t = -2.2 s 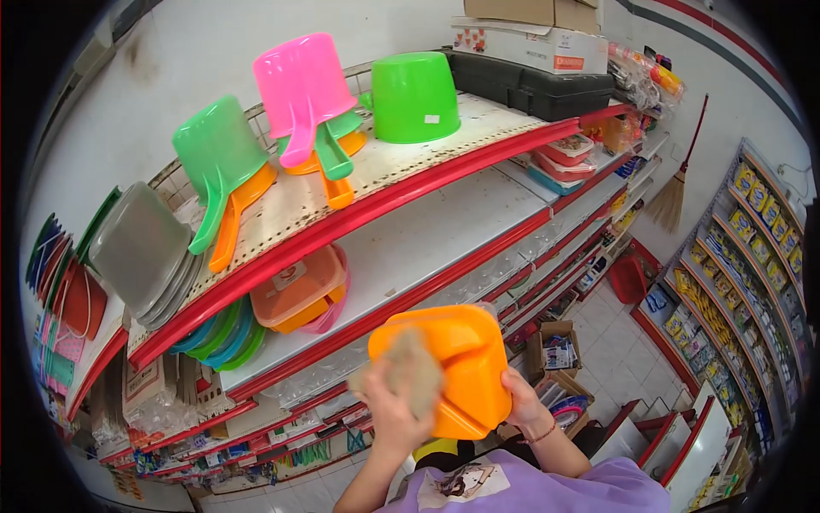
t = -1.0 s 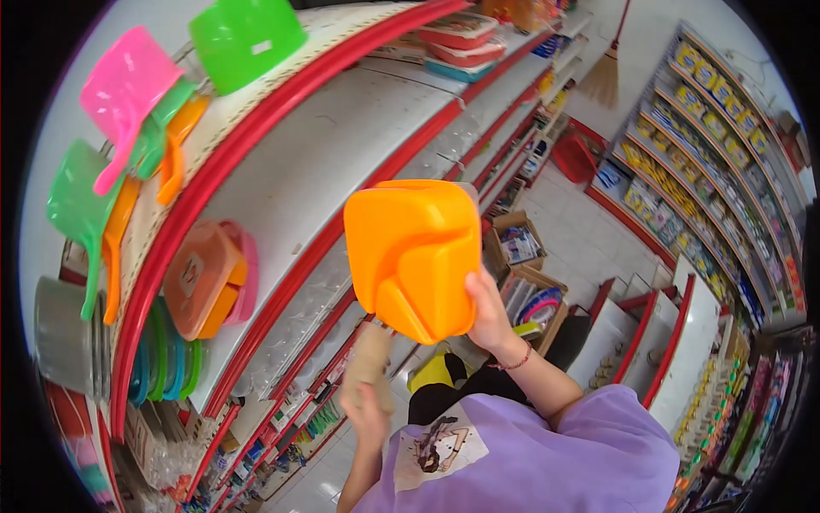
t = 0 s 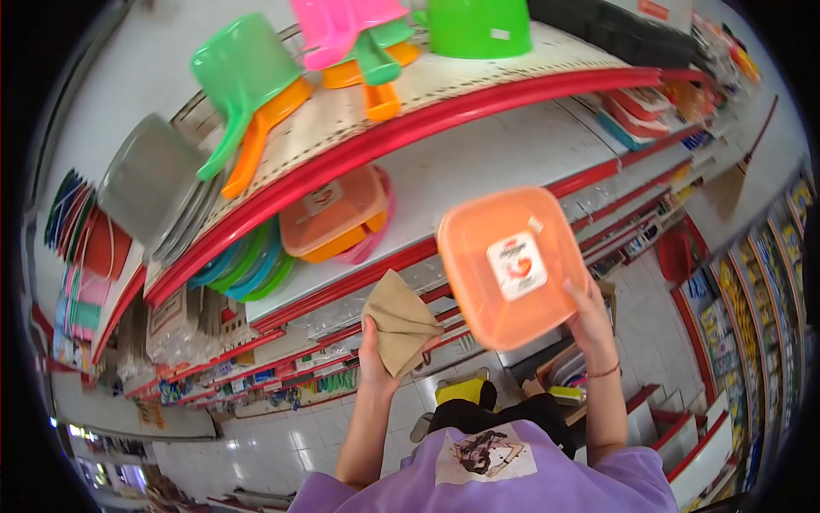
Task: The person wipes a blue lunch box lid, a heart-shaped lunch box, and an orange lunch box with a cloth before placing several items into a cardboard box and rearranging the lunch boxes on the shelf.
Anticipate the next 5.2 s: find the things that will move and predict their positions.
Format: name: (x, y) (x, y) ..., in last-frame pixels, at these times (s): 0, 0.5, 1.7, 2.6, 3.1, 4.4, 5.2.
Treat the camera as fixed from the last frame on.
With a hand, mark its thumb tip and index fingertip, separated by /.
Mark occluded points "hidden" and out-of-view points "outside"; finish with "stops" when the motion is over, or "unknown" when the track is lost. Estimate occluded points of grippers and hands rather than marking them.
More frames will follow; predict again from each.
beige cloth: (400, 321) (332, 327) (320, 307) (542, 329) (526, 369) (588, 373) (588, 381)
orange lunch box with labelled lid: (512, 267) (395, 194) (333, 213) hidden hidden hidden hidden
left hand: (364, 316)/(401, 299) (305, 335)/(324, 309) (314, 318)/(315, 298) (542, 332)/(538, 325) (531, 364)/(523, 367) (586, 380)/(592, 365) (584, 387)/(595, 371)
right hand: (563, 281)/(558, 259) (443, 180)/(433, 177) (372, 419)/(328, 356) (494, 472)/(500, 444) (565, 416)/(575, 412) (587, 389)/(595, 390) (584, 386)/(592, 385)

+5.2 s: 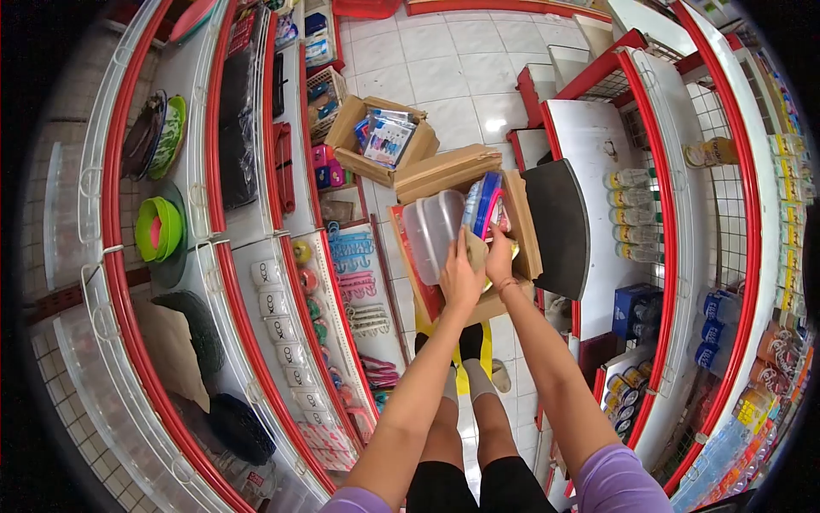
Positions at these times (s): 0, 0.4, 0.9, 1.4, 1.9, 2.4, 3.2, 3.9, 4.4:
beige cloth: (474, 249) (467, 237) (413, 252) (408, 296) (423, 324) (620, 337) (508, 374) (489, 341) (458, 318)
stack of patterned plates: (484, 208) (470, 210) (466, 234) (478, 274) (514, 304) (758, 300) (785, 275) (776, 277) (777, 276)
left hand: (482, 260)/(458, 226) (476, 250)/(452, 214) (432, 259)/(425, 240) (429, 301)/(423, 277) (454, 334)/(439, 293) (635, 376)/(635, 295) (516, 395)/(505, 372) (499, 361)/(488, 346) (465, 336)/(459, 315)
right hand: (480, 241)/(486, 221) (474, 252)/(475, 231) (453, 276)/(453, 251) (529, 272)/(531, 261) (561, 311)/(554, 292) (759, 344)/(753, 324) (776, 316)/(775, 298) (769, 315)/(764, 304) (776, 361)/(768, 357)

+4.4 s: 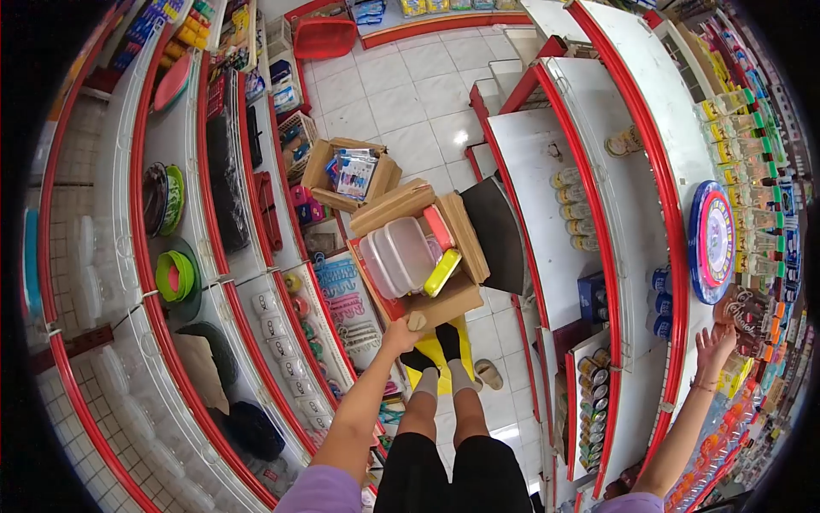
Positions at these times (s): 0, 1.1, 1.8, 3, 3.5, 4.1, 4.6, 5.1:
beige cloth: (415, 321) (430, 302) (381, 269) (394, 256) (358, 287) (337, 304) (334, 305) (332, 308)
lime lunch box with cartoon lid: (442, 272) (434, 275) (477, 342) (452, 270) (469, 280) (436, 289) (456, 285) (473, 263)
stack of clear plastic containers: (397, 258) (397, 258) (400, 257) (403, 252) (395, 278) (387, 284) (391, 284) (397, 289)
left hand: (421, 334)/(416, 318) (429, 314)/(432, 293) (396, 273)/(375, 271) (410, 266)/(379, 255) (381, 295)/(354, 280) (361, 312)/(344, 289) (355, 313)/(346, 299) (352, 316)/(346, 304)
right hand: (733, 323)/(726, 320) (508, 343)/(512, 332) (490, 337)/(497, 330) (454, 269)/(474, 256) (483, 280)/(496, 269) (457, 282)/(449, 283) (477, 284)/(463, 278) (486, 266)/(470, 262)

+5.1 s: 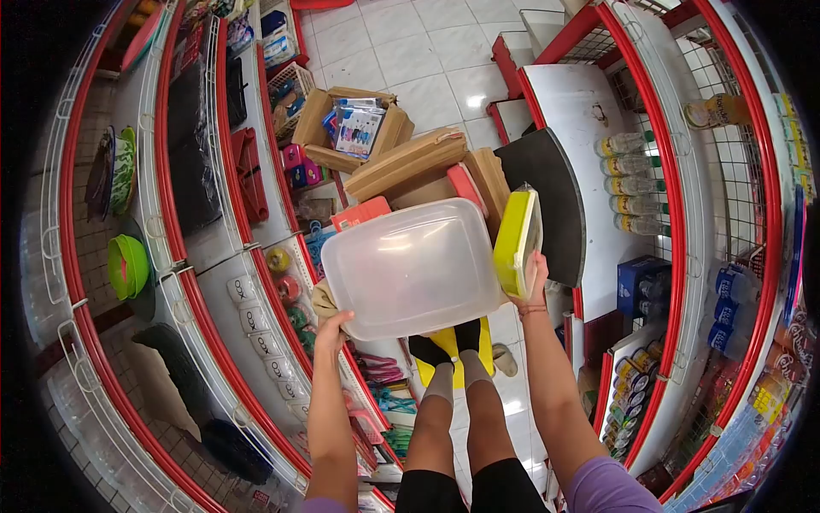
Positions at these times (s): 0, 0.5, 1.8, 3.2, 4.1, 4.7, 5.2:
beige cloth: (324, 301) (322, 318) (395, 321) (435, 211) (419, 232) (403, 232) (388, 234)
lime lunch box with cartoon lid: (519, 244) (509, 293) hidden hidden hidden hidden hidden
pink lunch box: (445, 243) (445, 243) (445, 243) (445, 243) (462, 244) (446, 269) (441, 281)
left hand: (351, 313)/(342, 295) (353, 336)/(339, 305) (408, 329)/(396, 306) (445, 225)/(432, 205) (440, 246)/(444, 234) (428, 265)/(433, 255) (419, 276)/(428, 264)
right hand: (537, 248)/(514, 241) (535, 272)/(510, 268) unknown

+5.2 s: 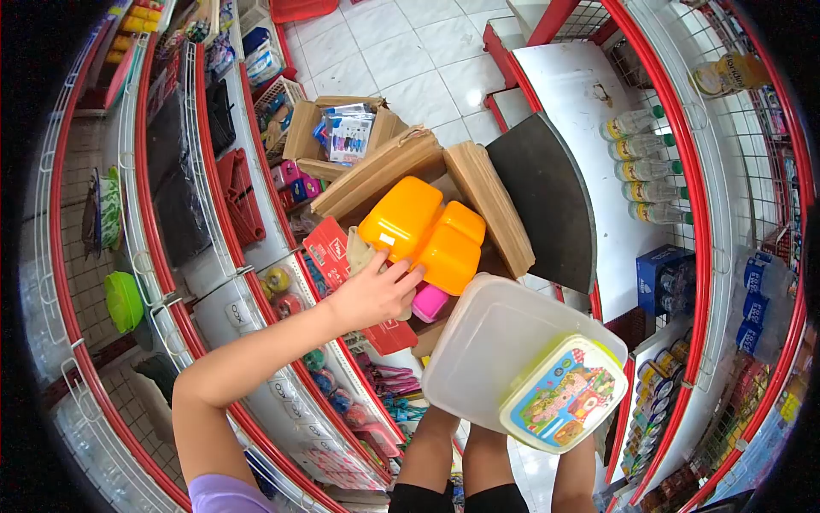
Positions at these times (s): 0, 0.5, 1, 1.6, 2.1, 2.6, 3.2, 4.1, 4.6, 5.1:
beige cloth: (361, 254) (350, 278) (306, 277) (310, 269) (328, 266) (306, 306) hidden hidden hidden hidden
stack of clear plastic containers: hidden hidden hidden (469, 288) (454, 269) (398, 341) hidden hidden hidden hidden
orange three-compartment lunch box: (423, 235) (406, 228) (367, 175) (328, 180) (362, 180) (389, 234) hidden hidden hidden hidden
pink lunch box: (429, 300) (429, 295) (405, 264) (381, 229) (417, 241) (442, 323) hidden hidden hidden hidden
left hand: (399, 299)/(408, 284) (372, 302)/(384, 281) (340, 300)/(344, 262) (340, 273)/(343, 244) (361, 280)/(370, 250) (379, 350)/(386, 321) unknown

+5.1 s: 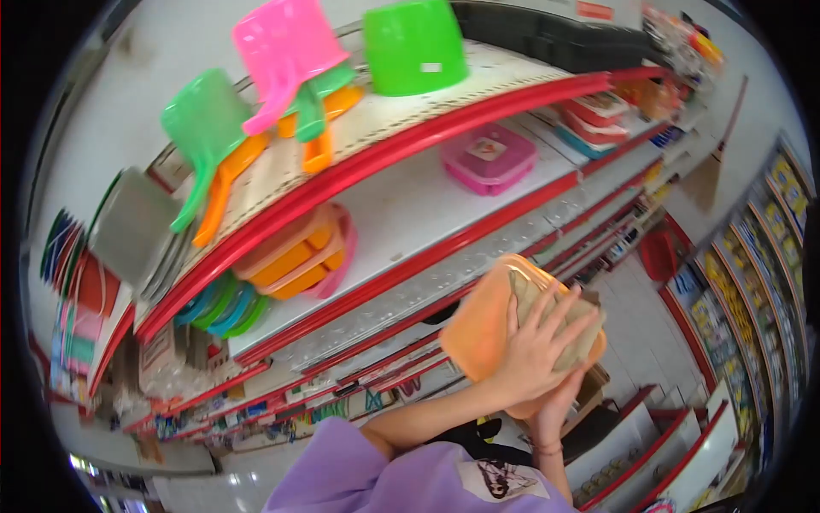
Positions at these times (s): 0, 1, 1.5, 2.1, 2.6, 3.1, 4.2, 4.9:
beige cloth: (557, 321) (462, 355) (392, 327) (395, 328) (379, 302) (463, 345) (412, 276) (468, 374)
orange three-compartment lunch box: (515, 333) (473, 290) (452, 322) (458, 313) (475, 328) (476, 335) (478, 335) (517, 303)
left hand: (578, 362)/(592, 313) (470, 364)/(485, 328) (421, 347)/(420, 308) (435, 352)/(431, 314) (367, 344)/(396, 287) (480, 365)/(479, 326) (449, 309)/(436, 264) (489, 397)/(500, 365)
right hand: (576, 374)/(575, 349) (508, 348)/(532, 324) (497, 368)/(504, 336) (523, 355)/(515, 324) (540, 339)/(517, 325) (490, 382)/(498, 333) (525, 374)/(517, 335) (579, 351)/(563, 320)

